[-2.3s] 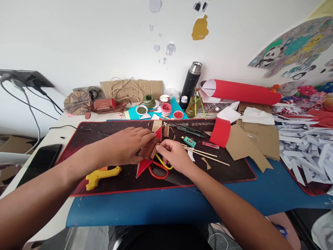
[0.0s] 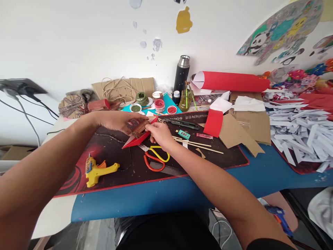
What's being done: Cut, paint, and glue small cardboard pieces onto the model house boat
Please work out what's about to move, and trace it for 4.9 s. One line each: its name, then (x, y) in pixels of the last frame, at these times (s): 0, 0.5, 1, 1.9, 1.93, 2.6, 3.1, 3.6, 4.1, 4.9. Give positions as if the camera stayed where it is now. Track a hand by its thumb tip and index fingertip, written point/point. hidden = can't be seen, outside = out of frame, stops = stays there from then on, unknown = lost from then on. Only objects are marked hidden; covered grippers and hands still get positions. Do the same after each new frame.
right hand: (145, 127)/(146, 131) (144, 128)/(146, 132) (144, 128)/(146, 132) (150, 127)/(147, 124) (149, 128)/(147, 123) (147, 125)/(143, 123) (147, 125)/(144, 126) (148, 127)/(145, 127) (148, 127)/(145, 127) (150, 127)/(147, 125)

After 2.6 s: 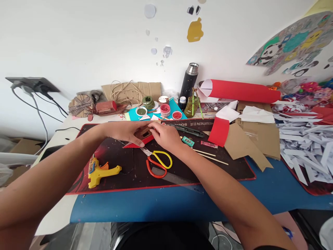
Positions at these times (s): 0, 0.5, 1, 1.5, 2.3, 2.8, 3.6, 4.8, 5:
left hand: (146, 144)/(153, 130) (142, 143)/(152, 129) (142, 143)/(151, 131) (145, 140)/(155, 127) (147, 133)/(155, 129) (146, 135)/(154, 129) (142, 142)/(152, 127) stops

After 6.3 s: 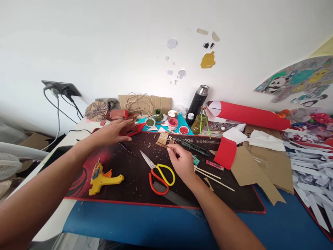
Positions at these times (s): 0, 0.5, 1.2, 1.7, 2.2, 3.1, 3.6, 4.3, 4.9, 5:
small brown cardboard strip: (162, 145) (166, 147) (171, 145) (166, 149) (167, 150) stops
left hand: (131, 136)/(134, 118) (158, 124)/(156, 125) (160, 129)/(158, 128) (164, 145)/(159, 142) (168, 150)/(163, 148) (170, 150)/(164, 148) (171, 151)/(165, 151) stops
right hand: (169, 148)/(165, 147) (174, 151)/(169, 149) (178, 148)/(173, 146) (175, 151)/(169, 149) (173, 152)/(167, 150) (174, 148)/(172, 151) (173, 150)/(172, 154) (174, 149)/(173, 154) (173, 150)/(170, 152) (173, 150)/(170, 152)

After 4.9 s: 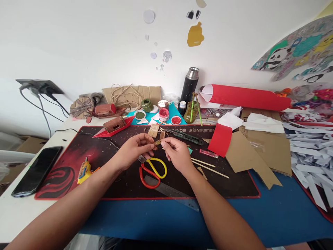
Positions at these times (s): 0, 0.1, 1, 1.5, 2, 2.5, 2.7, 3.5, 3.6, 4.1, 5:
small brown cardboard strip: (157, 142) (157, 142) (155, 142) (155, 143) (156, 143) (157, 143) (157, 143) (158, 146) (158, 146) (157, 146) (136, 132)
left hand: (159, 146)/(153, 144) (159, 146)/(153, 143) (156, 147)/(152, 140) (152, 141)/(151, 142) (154, 140)/(154, 140) (159, 142)/(154, 151) (159, 142)/(153, 151) (158, 146)/(155, 149) (158, 146)/(155, 149) (158, 146)/(155, 149) (135, 131)/(138, 136)
right hand: (161, 142)/(160, 145) (161, 142)/(160, 145) (162, 140)/(163, 145) (161, 141)/(161, 146) (161, 141)/(162, 147) (160, 143)/(160, 147) (160, 143)/(159, 147) (160, 142)/(161, 149) (160, 142)/(161, 149) (159, 144)/(159, 149) (154, 174)/(151, 169)

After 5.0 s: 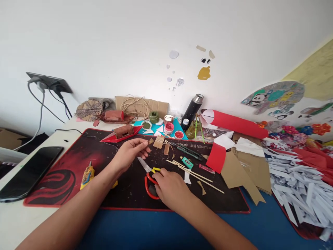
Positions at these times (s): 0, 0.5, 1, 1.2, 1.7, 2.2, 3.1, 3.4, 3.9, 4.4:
scissors with red and yellow handles: (151, 177) (163, 179) (169, 172) (168, 180) (177, 177) (173, 173) (171, 174) (172, 175) (171, 178) (167, 175)
small brown cardboard strip: (150, 142) (147, 139) (154, 141) (161, 141) (156, 139) (162, 145) (163, 150) (163, 151) (161, 153) (153, 148)
left hand: (152, 142)/(149, 146) (149, 138)/(147, 144) (154, 140)/(151, 145) (162, 141)/(158, 146) (158, 136)/(154, 143) (167, 145)/(159, 151) (167, 150)/(160, 155) (167, 151)/(161, 156) (165, 153)/(158, 158) (156, 148)/(150, 155)
right hand: (158, 185)/(154, 180) (162, 176)/(160, 173) (173, 168)/(165, 168) (168, 172)/(155, 170) (182, 170)/(160, 170) (162, 168)/(158, 169) (160, 170)/(159, 171) (160, 170)/(161, 173) (162, 172)/(167, 179) (154, 172)/(160, 180)

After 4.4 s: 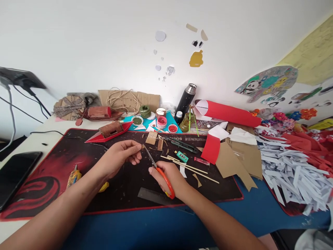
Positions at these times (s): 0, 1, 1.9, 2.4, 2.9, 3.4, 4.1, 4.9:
scissors with red and yellow handles: (160, 173) (146, 174) stops
small brown cardboard strip: (143, 147) (148, 152) (156, 159) (155, 161) (156, 157) (153, 160) (150, 163) (149, 169)
short brown cardboard piece: hidden hidden hidden hidden (144, 156) (143, 147) stops
left hand: (146, 146)/(140, 154) (150, 153)/(147, 154) (160, 161)/(154, 159) (158, 162)/(152, 161) (147, 154)/(144, 155) (142, 149)/(141, 147) (149, 161)/(143, 165) (150, 163)/(145, 168)
right hand: (147, 170)/(154, 178) (150, 158)/(148, 152) (157, 161)/(155, 159) (156, 165)/(153, 163) (157, 162)/(155, 161) (154, 165)/(153, 164) (151, 166)/(149, 165) (151, 169)/(152, 172)

